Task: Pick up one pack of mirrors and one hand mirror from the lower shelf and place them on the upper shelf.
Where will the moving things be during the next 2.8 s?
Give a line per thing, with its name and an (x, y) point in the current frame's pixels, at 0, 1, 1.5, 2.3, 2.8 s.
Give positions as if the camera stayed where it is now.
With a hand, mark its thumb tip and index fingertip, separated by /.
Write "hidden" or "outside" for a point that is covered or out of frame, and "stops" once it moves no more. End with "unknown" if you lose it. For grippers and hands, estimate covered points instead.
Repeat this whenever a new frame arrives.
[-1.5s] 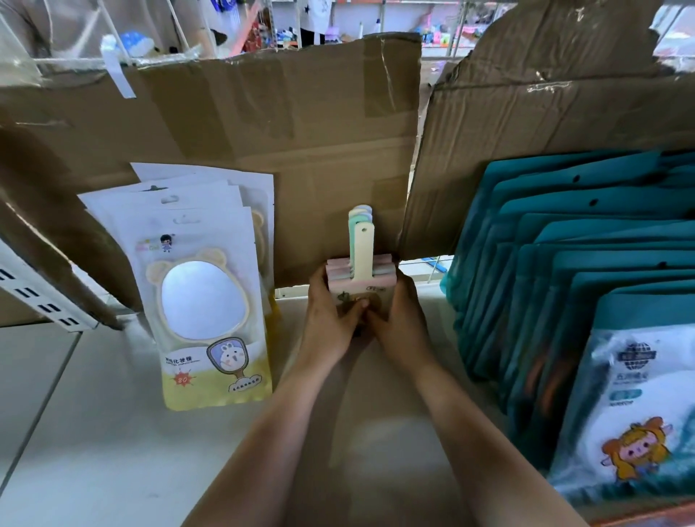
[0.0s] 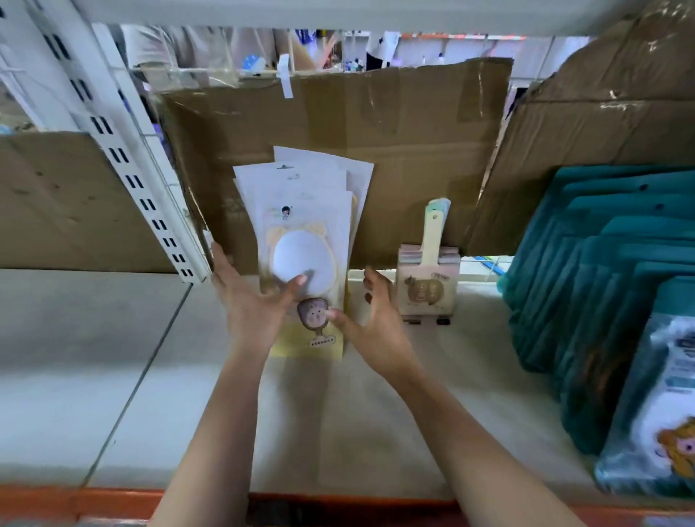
stack of packaged bear-shaped mirrors: (304, 259) (277, 240) (276, 263) (294, 240) (301, 234)
left hand: (312, 271)/(220, 235) (289, 266)/(249, 241) (276, 266)/(230, 227) (303, 248)/(279, 231) (305, 249)/(279, 236)
right hand: (325, 308)/(366, 263) (287, 270)/(299, 254) (286, 293)/(316, 251) (298, 265)/(327, 234) (303, 258)/(338, 235)

